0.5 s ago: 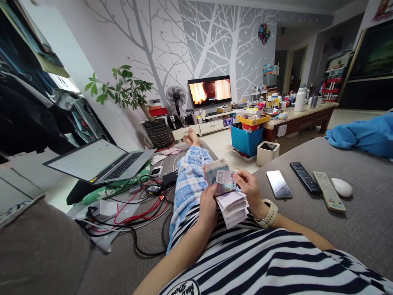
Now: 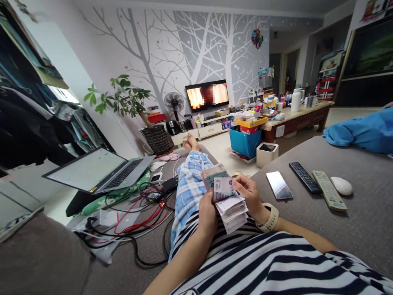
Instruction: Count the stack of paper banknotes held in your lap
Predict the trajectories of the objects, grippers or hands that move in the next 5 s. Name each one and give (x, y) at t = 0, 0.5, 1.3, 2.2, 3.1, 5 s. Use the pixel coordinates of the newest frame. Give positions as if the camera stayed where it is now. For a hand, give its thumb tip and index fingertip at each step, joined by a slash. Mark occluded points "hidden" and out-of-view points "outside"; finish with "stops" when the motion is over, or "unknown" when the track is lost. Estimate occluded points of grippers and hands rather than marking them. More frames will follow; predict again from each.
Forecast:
right hand: (232, 181)/(235, 190) (232, 182)/(232, 189) (234, 182)/(234, 192) (230, 181)/(236, 177) (234, 180)/(238, 190) (237, 180)/(233, 192)

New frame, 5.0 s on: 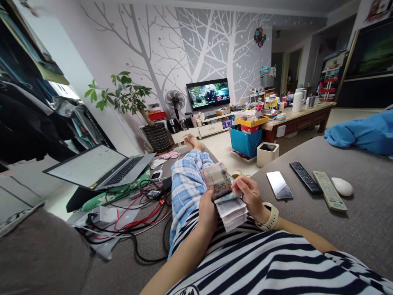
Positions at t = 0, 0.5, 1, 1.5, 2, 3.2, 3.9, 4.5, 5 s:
right hand: (238, 179)/(234, 190) (232, 178)/(236, 182) (233, 178)/(237, 189) (234, 180)/(237, 190) (234, 180)/(237, 190) (235, 181)/(238, 191) (237, 180)/(236, 192) (233, 177)/(236, 182) (234, 177)/(239, 188)

